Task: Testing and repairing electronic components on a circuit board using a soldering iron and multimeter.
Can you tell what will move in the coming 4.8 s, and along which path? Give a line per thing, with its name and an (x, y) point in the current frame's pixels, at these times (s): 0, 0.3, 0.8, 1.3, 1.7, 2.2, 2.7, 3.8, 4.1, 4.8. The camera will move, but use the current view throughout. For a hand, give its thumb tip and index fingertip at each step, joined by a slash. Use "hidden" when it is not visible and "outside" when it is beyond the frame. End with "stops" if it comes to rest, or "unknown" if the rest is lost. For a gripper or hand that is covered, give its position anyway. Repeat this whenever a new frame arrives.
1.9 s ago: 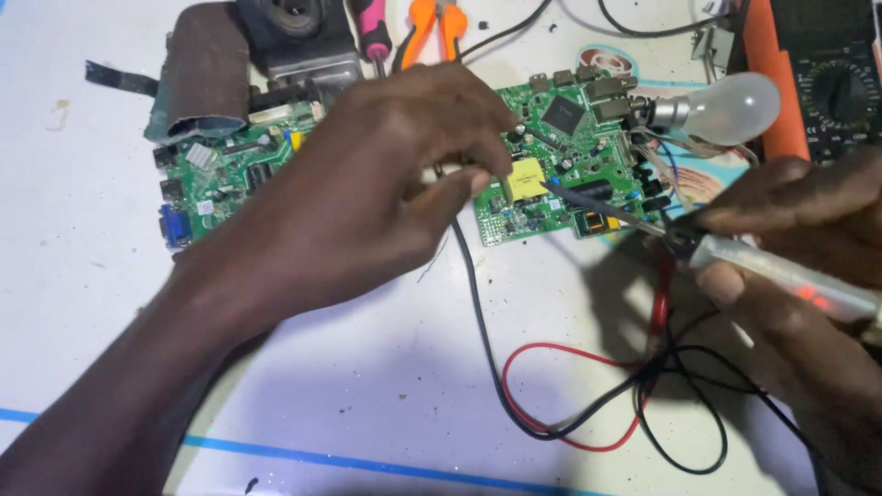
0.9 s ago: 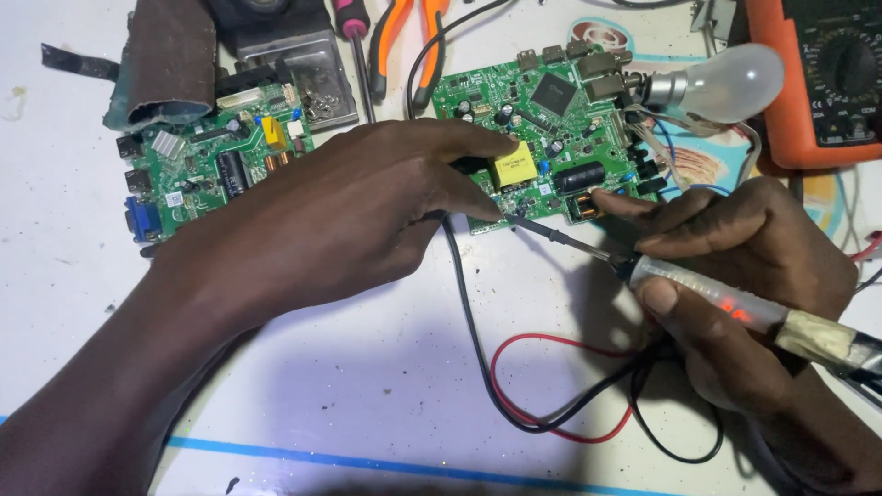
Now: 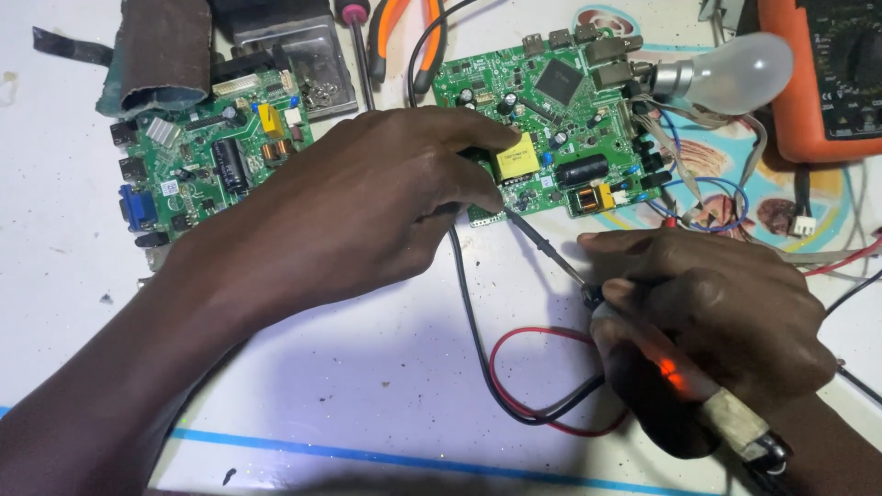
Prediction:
soldering iron: (645, 344) (646, 344) (718, 266) (685, 291) (686, 290) (681, 292) (692, 288) (679, 306) (745, 280) (737, 167)
green circuit board with large square chip: (546, 132) (546, 132) (548, 133) (545, 135) (547, 134) (546, 134) (548, 135) (546, 133) (540, 138) (531, 157)
frosted light bulb: (730, 76) (730, 76) (730, 76) (730, 76) (730, 76) (730, 76) (730, 76) (730, 76) (730, 76) (688, 1)
left hand: (439, 203)/(492, 210) (466, 195)/(495, 186) (461, 181)/(508, 159) (466, 191)/(491, 188) (466, 191)/(491, 191) (459, 194)/(497, 192) (458, 191)/(502, 189) (459, 193)/(496, 190) (427, 193)/(494, 195) (536, 278)/(534, 283)
right hand: (587, 297)/(620, 318) (587, 312)/(597, 301) (676, 253)/(696, 236) (641, 272)/(669, 251) (639, 272)/(669, 253) (642, 282)/(668, 270) (641, 272)/(674, 253) (640, 296)/(666, 277) (693, 262)/(736, 246) (730, 157)/(747, 122)

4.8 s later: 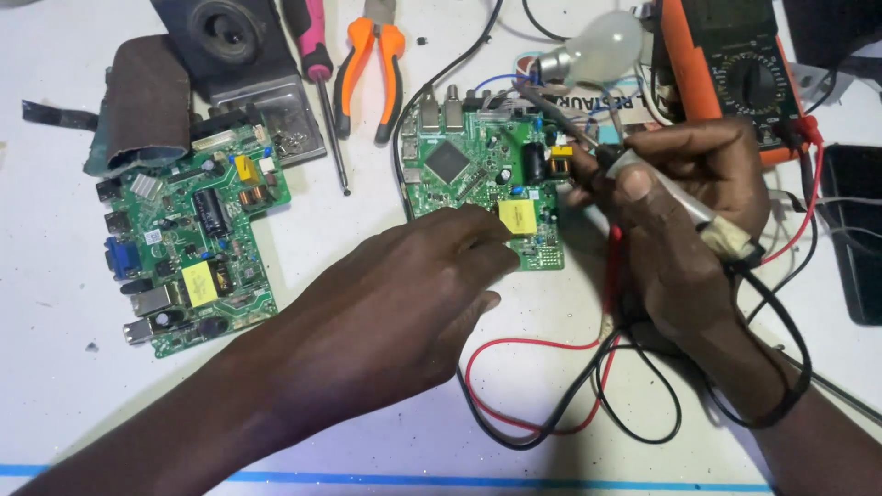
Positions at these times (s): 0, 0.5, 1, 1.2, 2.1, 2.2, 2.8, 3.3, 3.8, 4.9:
soldering iron: (648, 183) (849, 97) (858, 140) (836, 155) (802, 167) (791, 169) (665, 189) (666, 191) (663, 181) (629, 218)
thin solder wire: hidden hidden hidden hidden (459, 331) (470, 323) (467, 206) (542, 242) (546, 246) (553, 252)
left hand: (492, 291)/(492, 296) (454, 298)/(412, 328) (429, 316)/(402, 342) (450, 322)/(429, 339) (432, 301)/(400, 325) (438, 290)/(412, 321) (522, 228)/(528, 179) (524, 249)/(533, 203) (532, 241)/(541, 247) (544, 253)/(534, 263)
right hand: (638, 176)/(653, 146) (838, 150)/(794, 152) (870, 141)/(850, 103) (875, 176)/(842, 117) (816, 181)/(806, 132) (799, 176)/(786, 137) (577, 270)/(618, 184) (588, 239)/(626, 171) (584, 244)/(624, 168) (571, 255)/(584, 217)

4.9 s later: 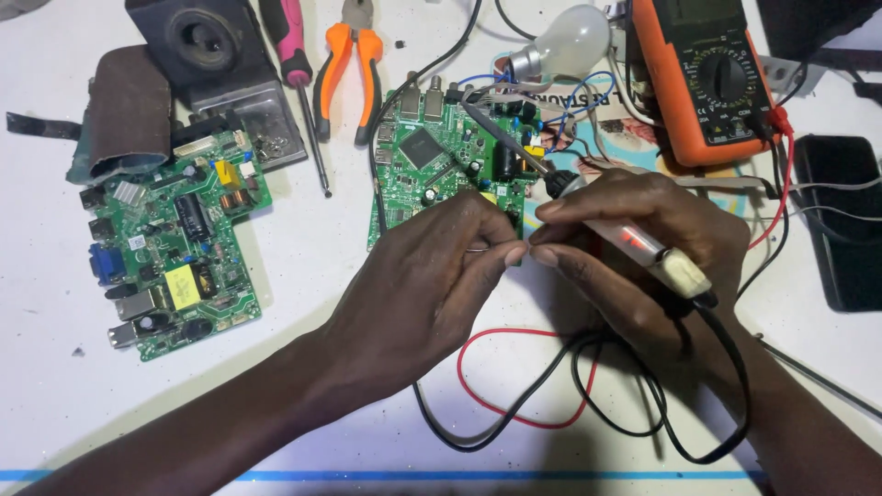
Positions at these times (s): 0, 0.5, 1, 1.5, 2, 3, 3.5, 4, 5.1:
soldering iron: (595, 214) (718, 218) (683, 247) (680, 249) (677, 253) (681, 266) (688, 266) (683, 265) (676, 270)
left hand: (514, 249)/(506, 259) (497, 249)/(485, 242) (489, 235)/(481, 237) (484, 231)/(474, 241) (485, 234)/(478, 240) (497, 247)/(507, 211) stops
right hand: (541, 251)/(552, 214) (719, 220)/(718, 190) (679, 258)/(675, 228) (675, 263)/(680, 235) (672, 264)/(673, 234) (658, 284)/(665, 253) (676, 276)/(682, 243) (671, 274)/(673, 241) (659, 283)/(660, 249)

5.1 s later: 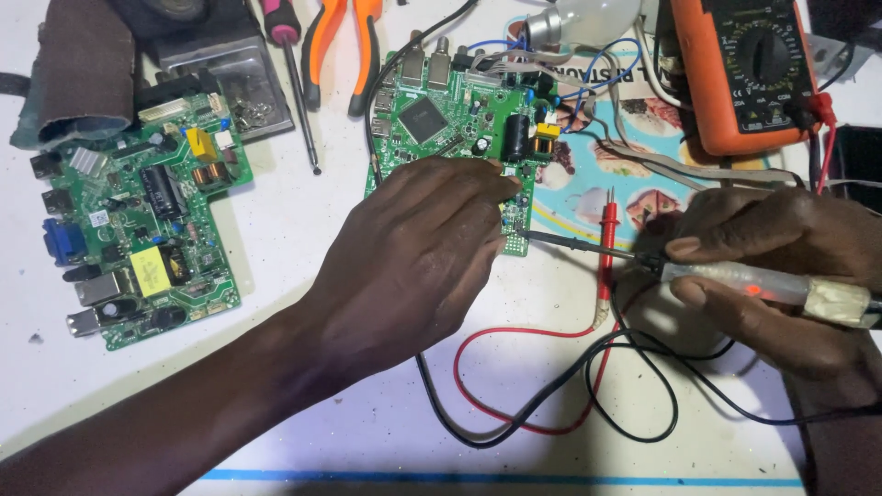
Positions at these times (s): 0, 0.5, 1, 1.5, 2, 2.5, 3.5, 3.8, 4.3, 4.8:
soldering iron: (703, 274) (697, 279) (702, 273) (704, 272) (706, 273) (700, 273) (696, 268) (713, 265) (695, 276) (689, 289)
left hand: (499, 234)/(516, 204) (495, 231)/(511, 214) (496, 241)/(516, 205) (498, 238)/(513, 209) (500, 235)/(510, 213) (493, 232)/(514, 208) (490, 243)/(511, 216) (493, 232)/(505, 209) (491, 234)/(510, 198) (483, 234)/(491, 225)
right hand: (682, 286)/(687, 249) (675, 289)/(679, 253) (673, 279)/(682, 243) (686, 282)/(685, 245) (685, 283)/(696, 248) (675, 282)/(686, 248) (671, 271)/(685, 247) (694, 272)/(690, 238) (672, 276)/(660, 246) (660, 294)/(675, 287)

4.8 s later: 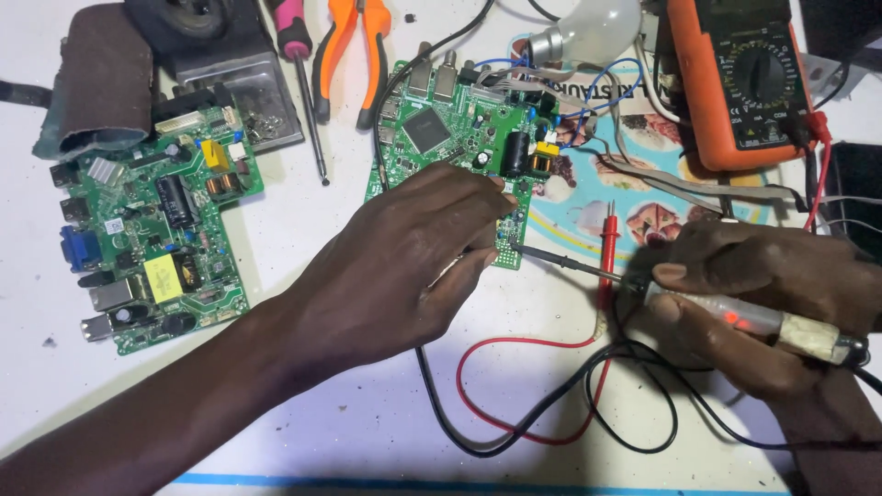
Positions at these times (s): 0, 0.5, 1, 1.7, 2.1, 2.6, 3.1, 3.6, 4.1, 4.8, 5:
soldering iron: (689, 303) (684, 322) (682, 323) (683, 321) (733, 314) (734, 308) (736, 308) (744, 321) (732, 328) (691, 320) (685, 321)
left hand: (489, 248)/(497, 239) (489, 247)/(512, 218) (490, 250)/(508, 226) (494, 247)/(513, 213) (494, 250)/(493, 245) (499, 253)/(498, 241) (497, 252)/(515, 212) (497, 247)/(502, 233) (497, 248)/(510, 224) stops
right hand: (660, 307)/(676, 301) (660, 303)/(668, 300) (649, 313)/(672, 308) (653, 311)/(660, 301) (708, 305)/(727, 283) (712, 307)/(746, 298) (710, 296)/(707, 271) (706, 310)/(730, 294) (688, 323)/(723, 309) (658, 308)/(676, 292) (674, 323)/(640, 297)

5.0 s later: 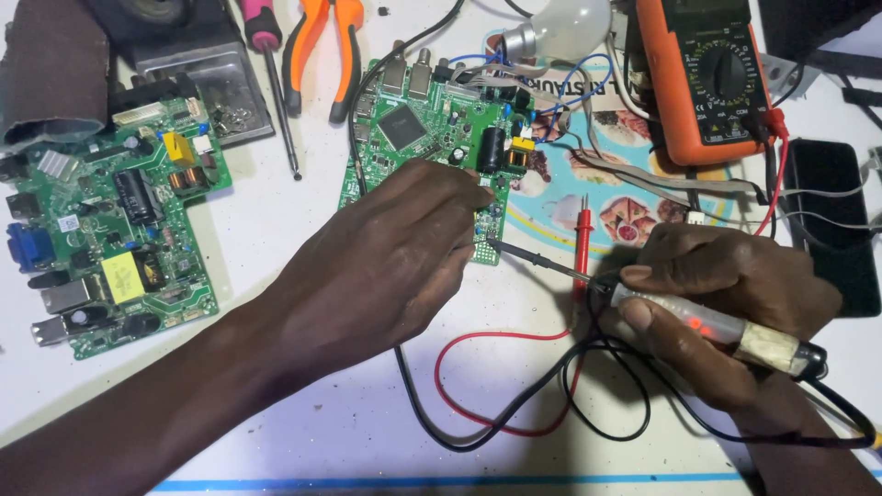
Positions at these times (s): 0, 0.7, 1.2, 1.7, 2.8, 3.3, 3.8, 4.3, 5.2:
soldering iron: (656, 310) (656, 306) (657, 300) (657, 300) (665, 291) (659, 291) (666, 288) (665, 273) (673, 259)
left hand: (475, 244)/(488, 217) (469, 242)/(479, 224) (470, 237)/(487, 213) (467, 239)/(491, 200) (462, 242)/(488, 201) (463, 242)/(489, 204) (462, 242)/(485, 204) (465, 241)/(483, 207) (457, 245)/(483, 204)
right hand: (645, 312)/(613, 288) (641, 299)/(646, 274) (656, 296)/(633, 255) (631, 303)/(664, 322) (653, 281)/(642, 253) (667, 303)/(652, 258) (652, 288)/(637, 246) (636, 267)/(651, 249) (655, 252)/(654, 233)

